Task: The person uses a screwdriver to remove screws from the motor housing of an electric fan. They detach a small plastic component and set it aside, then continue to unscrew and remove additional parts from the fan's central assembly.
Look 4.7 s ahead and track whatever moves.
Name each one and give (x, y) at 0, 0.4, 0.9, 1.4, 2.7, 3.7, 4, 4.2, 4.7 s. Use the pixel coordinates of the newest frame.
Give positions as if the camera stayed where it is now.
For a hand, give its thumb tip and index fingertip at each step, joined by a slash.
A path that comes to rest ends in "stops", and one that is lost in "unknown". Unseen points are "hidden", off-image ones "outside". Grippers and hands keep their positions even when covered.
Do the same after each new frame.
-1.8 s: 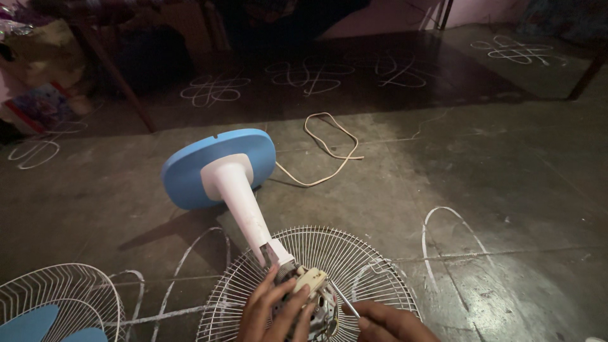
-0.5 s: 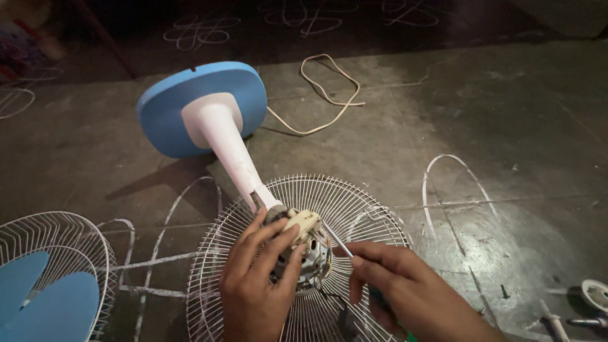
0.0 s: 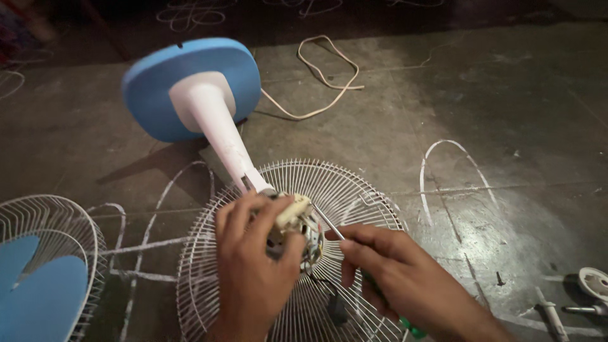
green-handled screwdriver with yellow collar: (343, 239) (333, 233) (340, 226) (332, 227) (334, 225) (346, 238) stops
left hand: (295, 233)/(291, 201) (305, 210)/(289, 193) (306, 203)/(291, 188) (307, 200)/(293, 187) (307, 200)/(293, 186) (302, 199)/(302, 185) stops
right hand: (349, 249)/(334, 245) (339, 242)/(334, 251) (347, 233)/(340, 239) (337, 232)/(332, 243) (335, 233)/(332, 244) (360, 261)/(350, 251) (359, 263)/(355, 251) (364, 261)/(351, 247) (361, 259)/(353, 248)

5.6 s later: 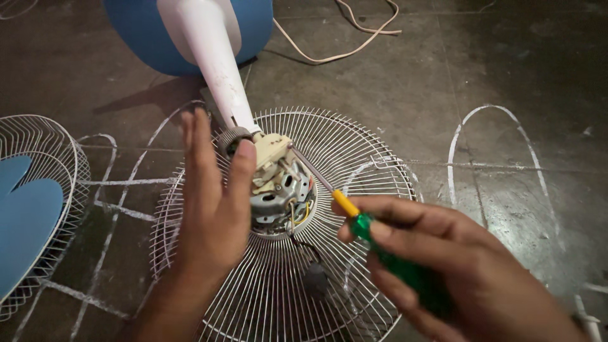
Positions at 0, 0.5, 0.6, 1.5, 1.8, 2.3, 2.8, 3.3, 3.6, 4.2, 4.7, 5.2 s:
left hand: (246, 143)/(195, 109) (243, 148)/(269, 126) (244, 148)/(270, 129) (255, 151)/(241, 100) (267, 188)/(245, 131) (286, 204)/(261, 150) (286, 202)/(262, 151) (278, 198)/(260, 152) stops
right hand: (375, 225)/(348, 227) (366, 194)/(351, 242) (366, 198)/(353, 241) (395, 208)/(372, 222) (382, 226)/(347, 237) (374, 222)/(353, 209) (369, 235)/(371, 225) (384, 222)/(370, 236) (361, 238)/(367, 208) (390, 205)/(369, 228) (361, 234)/(372, 208) (410, 195)/(371, 229)

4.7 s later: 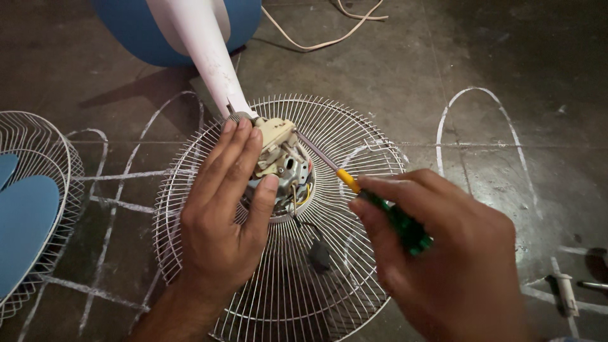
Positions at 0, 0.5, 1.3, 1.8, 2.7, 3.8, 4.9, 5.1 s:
green-handled screwdriver with yellow collar: (349, 181) (345, 189) (350, 182) (348, 181) (350, 182) (354, 184) (354, 193) (352, 191)
left hand: (272, 177)/(257, 134) (274, 178)/(258, 136) (268, 181)/(256, 134) (266, 183)/(255, 133) (268, 184)/(257, 134) (266, 186)/(258, 134) (270, 195)/(260, 136) (271, 192)/(261, 135)
right hand: (357, 209)/(366, 184) (401, 172)/(364, 207) (368, 206)/(367, 183) (353, 204)/(367, 181) (359, 209)/(369, 188) (373, 207)/(371, 192) (383, 204)/(368, 220) (370, 211)/(356, 205)

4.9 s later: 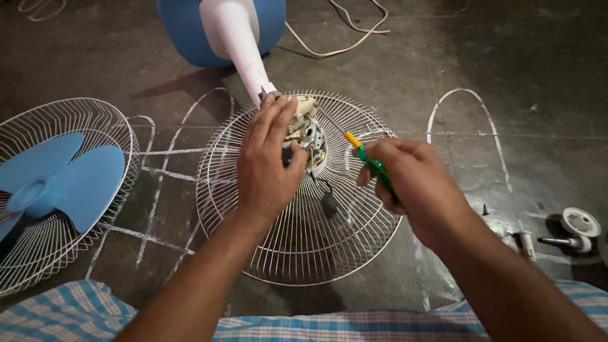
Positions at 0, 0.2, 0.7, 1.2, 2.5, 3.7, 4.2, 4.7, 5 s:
green-handled screwdriver with yellow collar: (353, 141) (352, 140) (346, 143) (346, 140) (348, 140) (345, 147) (344, 147) (342, 151) (339, 150)
left hand: (294, 144)/(291, 98) (294, 143)/(291, 98) (294, 142)/(288, 99) (290, 141)/(284, 95) (293, 184)/(253, 148) stops
right hand: (373, 147)/(362, 161) (364, 151)/(354, 151) (366, 140)/(347, 169) (351, 155)/(350, 149) (348, 147)/(357, 138) (363, 140)/(350, 157) (340, 168)/(351, 147) (363, 155)/(348, 166) (335, 177)/(343, 151)

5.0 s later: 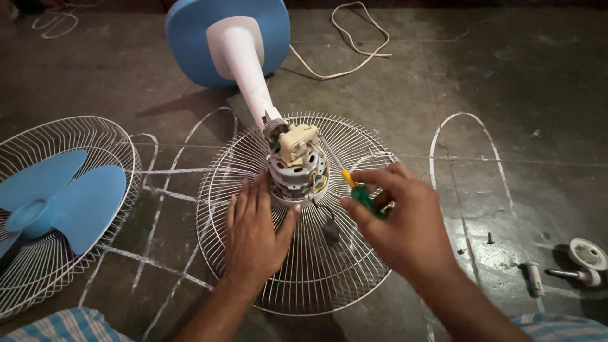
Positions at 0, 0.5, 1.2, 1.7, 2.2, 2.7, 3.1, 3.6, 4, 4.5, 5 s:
green-handled screwdriver with yellow collar: (349, 179) (350, 180) (354, 178) (349, 178) (350, 176) (352, 179) (351, 177) (351, 178) (349, 178) (382, 169) (335, 132)
left hand: (296, 207)/(260, 173) (304, 212)/(260, 173) (306, 215)/(259, 174) (308, 217)/(259, 175) (308, 213)/(260, 172) (308, 214)/(259, 173) (308, 213)/(260, 171) (307, 213)/(259, 172) (307, 214)/(260, 172) (289, 184)/(258, 168) (299, 151)/(295, 124)
right hand: (345, 205)/(353, 179) (340, 198)/(350, 178) (348, 204)/(353, 169) (348, 189)/(349, 192) (358, 181)/(348, 179) (347, 198)/(354, 173) (360, 174)/(349, 203) (368, 180)/(355, 192) (349, 201)/(357, 174) (373, 179)/(373, 187) (312, 138)/(315, 144)

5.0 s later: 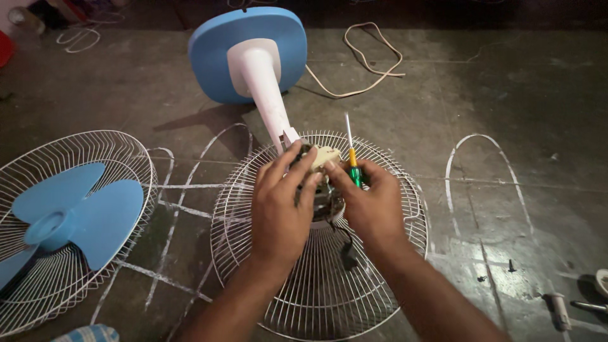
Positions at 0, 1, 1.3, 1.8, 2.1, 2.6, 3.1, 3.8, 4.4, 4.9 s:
green-handled screwdriver with yellow collar: (352, 159) (356, 161) (359, 159) (385, 184) (412, 196) (410, 199) (463, 198) (601, 199) (539, 209) (496, 227)
small metal screw: hidden hidden hidden hidden hidden (375, 227) (376, 227) (500, 245) hidden hidden
left hand: (316, 177)/(312, 150) (316, 185)/(319, 157) (315, 183)/(317, 156) (311, 189)/(299, 155) (337, 227)/(337, 218) (358, 234)/(362, 226) (354, 236)/(357, 223) (509, 254)/(486, 233) (485, 249)/(477, 242) (456, 282)/(449, 278)
right hand: (329, 164)/(331, 169) (335, 168)/(339, 178) (344, 168)/(339, 170) (372, 203)/(365, 199) (395, 224)/(385, 218) (390, 237)/(384, 223) (456, 222)/(438, 236) (524, 244)/(559, 235) (503, 236)/(512, 237) (473, 251)/(491, 252)

